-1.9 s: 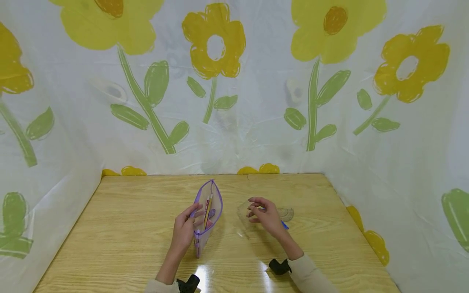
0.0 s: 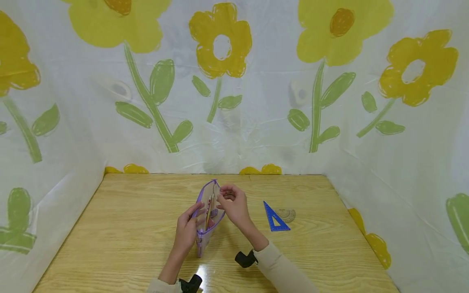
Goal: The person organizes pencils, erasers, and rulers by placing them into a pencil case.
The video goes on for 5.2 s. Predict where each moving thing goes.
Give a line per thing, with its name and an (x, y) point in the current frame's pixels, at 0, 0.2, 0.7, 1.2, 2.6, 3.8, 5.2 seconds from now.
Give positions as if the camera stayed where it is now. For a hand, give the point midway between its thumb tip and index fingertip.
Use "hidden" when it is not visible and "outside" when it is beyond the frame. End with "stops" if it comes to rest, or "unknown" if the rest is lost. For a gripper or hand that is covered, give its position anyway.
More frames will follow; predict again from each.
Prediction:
blue triangle ruler: (274, 220) (274, 220) (274, 220) (274, 220) (277, 210) (273, 217) (262, 194)
right hand: (217, 194) (218, 195) (233, 199) (255, 204) (273, 221) (269, 225) (247, 205)

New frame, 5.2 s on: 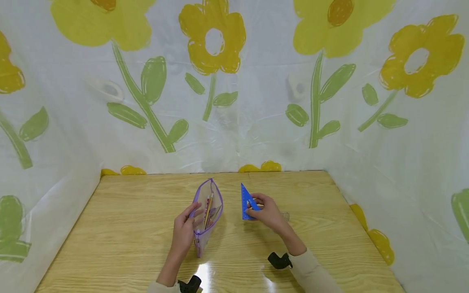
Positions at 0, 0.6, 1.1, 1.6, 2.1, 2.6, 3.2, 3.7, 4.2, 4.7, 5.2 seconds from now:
blue triangle ruler: (248, 205) (232, 200) (222, 199) (220, 203) (208, 217) stops
clear protractor: (285, 216) (285, 216) (285, 216) (285, 216) (285, 216) (285, 216) (285, 216) (285, 216) (285, 216) (285, 216) (275, 225)
right hand: (245, 205) (228, 201) (218, 201) (218, 201) (215, 201) (227, 206) (243, 214) (254, 217) (267, 214) (272, 214) (272, 216)

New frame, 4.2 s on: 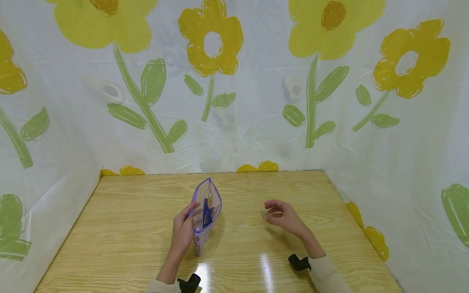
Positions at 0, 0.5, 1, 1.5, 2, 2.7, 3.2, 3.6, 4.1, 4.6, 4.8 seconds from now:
clear protractor: (272, 217) (272, 217) (272, 216) (273, 218) (277, 221) (267, 222) (246, 219) (230, 208) (210, 199) (205, 204) (200, 210)
right hand: (264, 212) (269, 212) (270, 214) (272, 219) (270, 223) (260, 218) (242, 210) (228, 199) (214, 190) (208, 194) (206, 197)

